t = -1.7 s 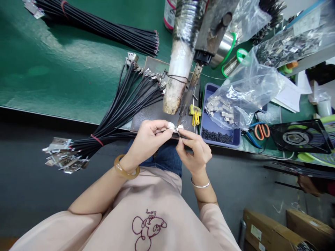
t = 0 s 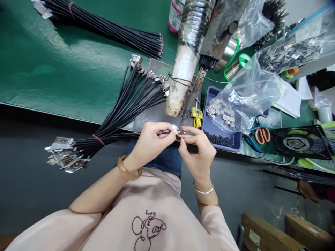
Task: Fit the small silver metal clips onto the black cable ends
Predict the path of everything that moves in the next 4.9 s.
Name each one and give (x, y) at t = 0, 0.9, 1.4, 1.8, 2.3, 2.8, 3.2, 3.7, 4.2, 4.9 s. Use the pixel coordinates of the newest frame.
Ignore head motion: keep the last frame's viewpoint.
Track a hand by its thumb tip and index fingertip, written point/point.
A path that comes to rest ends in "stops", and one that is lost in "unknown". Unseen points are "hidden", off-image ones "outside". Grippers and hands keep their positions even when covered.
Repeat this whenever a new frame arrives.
thin solder wire: (203, 107) (203, 107) (204, 107) (203, 107) (201, 108) (208, 97) (216, 96) (201, 108) stops
small silver metal clip: (181, 131) (181, 131) (181, 132) (182, 132) (178, 138) (183, 142) (183, 137) (182, 133) (181, 132) (179, 137)
left hand: (176, 133)/(177, 138) (177, 133)/(179, 135) (175, 132)/(177, 135) (175, 135)/(176, 138) (175, 139)/(172, 145) (180, 143)/(178, 145) (177, 140)/(178, 140) (177, 138)/(172, 139) (176, 138)/(171, 140) (174, 141)/(169, 148)
right hand: (183, 140)/(182, 144) (182, 135)/(181, 139) (182, 138)/(180, 142) (192, 139)/(192, 137) (179, 139)/(177, 140) (205, 126)/(205, 124) (215, 125)/(216, 128) (184, 136)/(183, 137) (183, 134)/(180, 139) (183, 137)/(182, 137)

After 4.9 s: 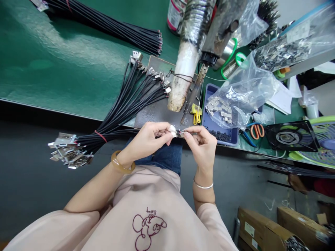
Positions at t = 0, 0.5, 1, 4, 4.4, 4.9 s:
bundle of black cables with red band: (99, 22) (99, 22) (99, 22) (99, 22) (95, 31) (104, 156)
thin solder wire: (201, 105) (203, 105) (201, 104) (192, 103) stops
left hand: (176, 136)/(171, 143) (177, 130)/(176, 134) (175, 127)/(176, 132) (98, 8)/outside (109, 42)/(101, 30) (100, 164)/(106, 172)
right hand: (185, 132)/(183, 133) (199, 135)/(199, 131) (186, 130)/(184, 132) (206, 158)/(204, 158) (204, 172)/(202, 173) (105, 165)/(110, 141)

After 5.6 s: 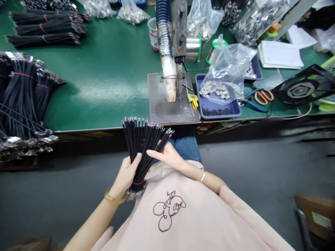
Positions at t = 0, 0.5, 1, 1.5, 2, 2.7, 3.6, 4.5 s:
bundle of black cables with red band: (141, 153) (132, 111) (132, 111) (133, 112) (134, 112) (132, 111) (134, 111) (135, 116)
thin solder wire: (188, 94) (188, 94) (195, 91) (216, 74) (218, 73) (204, 80) (187, 102) (194, 97)
small silver metal clip: hidden hidden hidden hidden hidden (215, 101) (181, 114) (182, 115)
left hand: (142, 153)/(144, 161) (147, 106)/(141, 111) (155, 99)/(148, 100) (155, 100)/(149, 99) (155, 101)/(149, 99) (170, 113)/(170, 115) (180, 118)/(182, 119) (181, 117)/(181, 121)
right hand: (147, 150)/(146, 148) (192, 117)/(191, 112) (211, 108)/(208, 112) (242, 63)/(239, 69) (250, 61)/(245, 65) (215, 105)/(216, 107) (184, 117)/(183, 118) (189, 117)/(187, 115)

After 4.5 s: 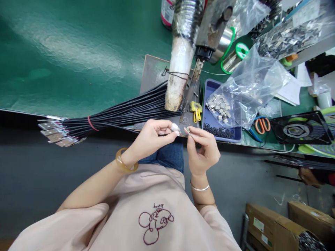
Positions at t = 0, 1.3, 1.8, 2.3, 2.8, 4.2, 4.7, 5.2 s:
thin solder wire: (199, 108) (200, 107) (200, 107) (199, 107) (200, 106) (199, 105) (201, 104) (215, 122)
small silver metal clip: (181, 132) (182, 124) (183, 123) (182, 126) (182, 125) (180, 127) (180, 126) (184, 148)
left hand: (179, 134)/(177, 138) (177, 126)/(176, 132) (177, 126)/(175, 132) (176, 130)/(177, 134) (176, 127)/(180, 128) (176, 129)/(177, 129) (175, 129)/(176, 128) (175, 145)/(175, 152)
right hand: (189, 138)/(189, 137) (180, 135)/(178, 138) (181, 134)/(180, 137) (183, 134)/(182, 136) (183, 130)/(181, 134) (184, 131)/(182, 135) (183, 132)/(182, 136) (231, 142)/(217, 140)

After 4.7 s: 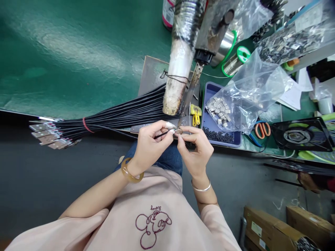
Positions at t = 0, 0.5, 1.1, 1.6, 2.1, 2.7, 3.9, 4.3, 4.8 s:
thin solder wire: (199, 108) (214, 128) (213, 95) (203, 109) (197, 109) (192, 111) (197, 111) stops
small silver metal clip: (178, 130) (181, 153) (177, 140) (179, 134) (179, 136) (179, 135) (178, 139) (178, 137) (178, 134)
left hand: (173, 133)/(174, 132) (173, 150)/(172, 157) (176, 141)/(173, 146) (174, 137)/(173, 139) (174, 140)/(175, 145) (174, 140)/(171, 144) (174, 140)/(172, 144) (175, 139)/(173, 145) (173, 136)/(174, 138)
right hand: (180, 137)/(180, 140) (230, 149)/(216, 146) (209, 129)/(210, 130) (191, 141)/(191, 141) (182, 138)/(180, 142) (183, 136)/(180, 142) (180, 144)/(179, 145) (180, 139)/(181, 142) (181, 139)/(181, 141)

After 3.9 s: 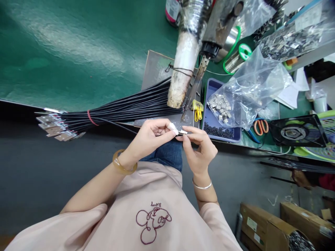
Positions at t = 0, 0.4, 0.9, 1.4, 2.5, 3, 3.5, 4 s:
thin solder wire: (201, 105) (200, 105) (200, 105) (202, 104) (227, 125) (215, 85) (214, 100) (202, 103)
small silver metal clip: (182, 132) (181, 130) (181, 128) (183, 124) (176, 146) hidden hidden hidden
small silver metal clip: hidden hidden hidden hidden hidden (218, 115) (216, 131) (180, 128)
left hand: (178, 133)/(176, 137) (179, 132)/(176, 138) (177, 129)/(177, 132) (175, 126)/(177, 130) (173, 147)/(174, 149) (166, 114)/(169, 116) (178, 136)/(182, 138) (178, 132)/(177, 137)
right hand: (184, 137)/(183, 138) (183, 133)/(185, 136) (184, 132)/(184, 135) (185, 128)/(185, 130) (238, 142)/(245, 135) (219, 117)/(218, 119) (219, 128)/(221, 134) (182, 132)/(179, 132)

